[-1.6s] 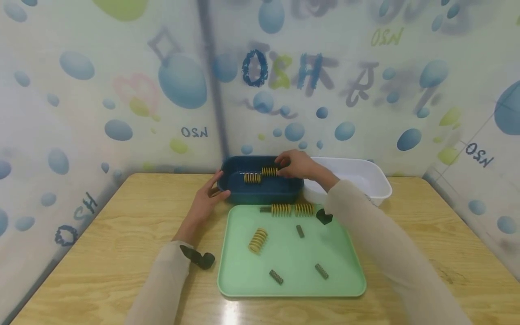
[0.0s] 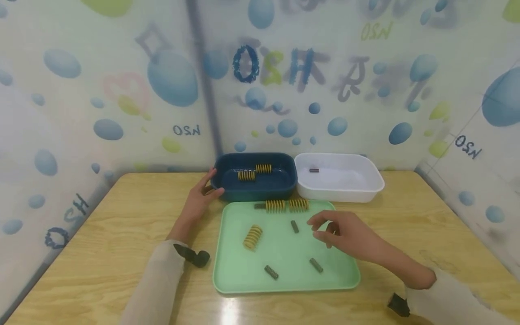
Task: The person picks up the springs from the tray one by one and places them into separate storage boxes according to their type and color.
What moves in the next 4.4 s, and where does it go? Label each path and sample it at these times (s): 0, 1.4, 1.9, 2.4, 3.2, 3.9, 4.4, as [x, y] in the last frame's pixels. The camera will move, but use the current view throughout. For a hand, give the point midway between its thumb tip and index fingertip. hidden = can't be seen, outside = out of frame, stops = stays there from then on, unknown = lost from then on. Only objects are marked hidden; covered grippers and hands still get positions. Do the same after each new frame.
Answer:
small dark gray spring: [316, 265] [316, 265] [315, 263] [315, 262] [317, 261] [323, 239] [329, 222]
right hand: [307, 231] [310, 265] [311, 264] [312, 263] [312, 263] [320, 242] [327, 224]

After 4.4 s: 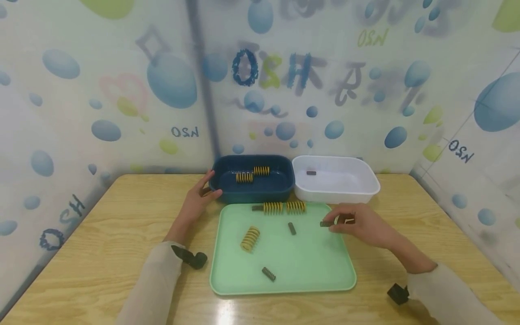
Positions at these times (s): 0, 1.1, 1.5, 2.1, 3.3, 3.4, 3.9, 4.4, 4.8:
small dark gray spring: [326, 224] [333, 191] [331, 183] [330, 178] [326, 182] stops
right hand: [324, 226] [332, 195] [328, 186] [327, 181] stops

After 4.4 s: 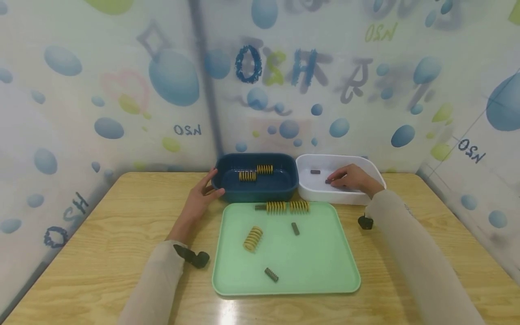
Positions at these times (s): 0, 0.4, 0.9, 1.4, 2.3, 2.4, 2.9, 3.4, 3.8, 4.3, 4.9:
right hand: [326, 183] [327, 181] [329, 178] [332, 169] [324, 185] [323, 186] [306, 207] [298, 219] [295, 223] [293, 228] [292, 229]

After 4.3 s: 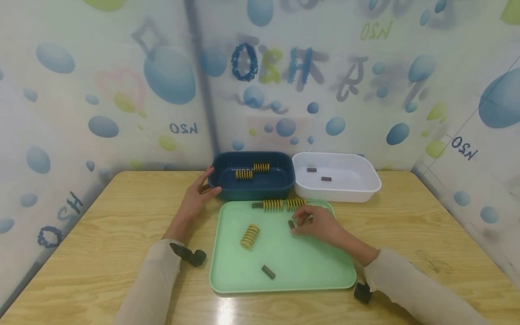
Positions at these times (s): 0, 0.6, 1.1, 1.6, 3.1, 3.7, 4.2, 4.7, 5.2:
small dark gray spring: [292, 226] [291, 225] [291, 228] [291, 227] [293, 225] [299, 212] [305, 199] [311, 186] [312, 180]
right hand: [289, 226] [289, 227] [288, 229] [289, 229] [291, 227] [296, 214] [303, 202] [310, 190] [310, 182]

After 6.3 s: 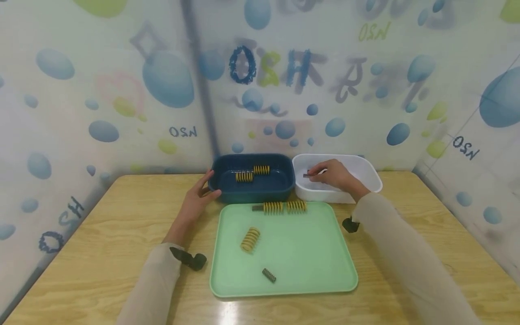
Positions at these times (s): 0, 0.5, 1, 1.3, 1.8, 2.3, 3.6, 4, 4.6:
right hand: [305, 177] [305, 180] [304, 182] [303, 183] [304, 182] [305, 178] [306, 180] [299, 192] [290, 210]

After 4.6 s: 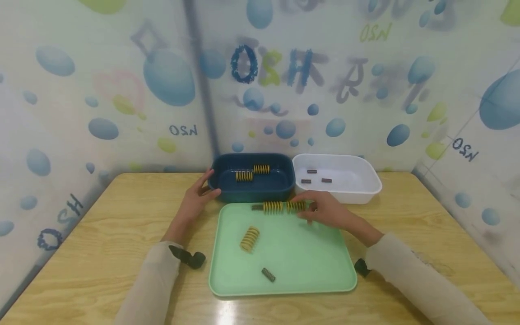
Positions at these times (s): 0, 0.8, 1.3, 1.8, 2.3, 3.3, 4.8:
yellow coil spring: [296, 206] [297, 211] [298, 214] [298, 215] [298, 216] [293, 201] [269, 170]
right hand: [290, 210] [292, 212] [293, 215] [294, 217] [295, 218] [289, 203] [264, 172]

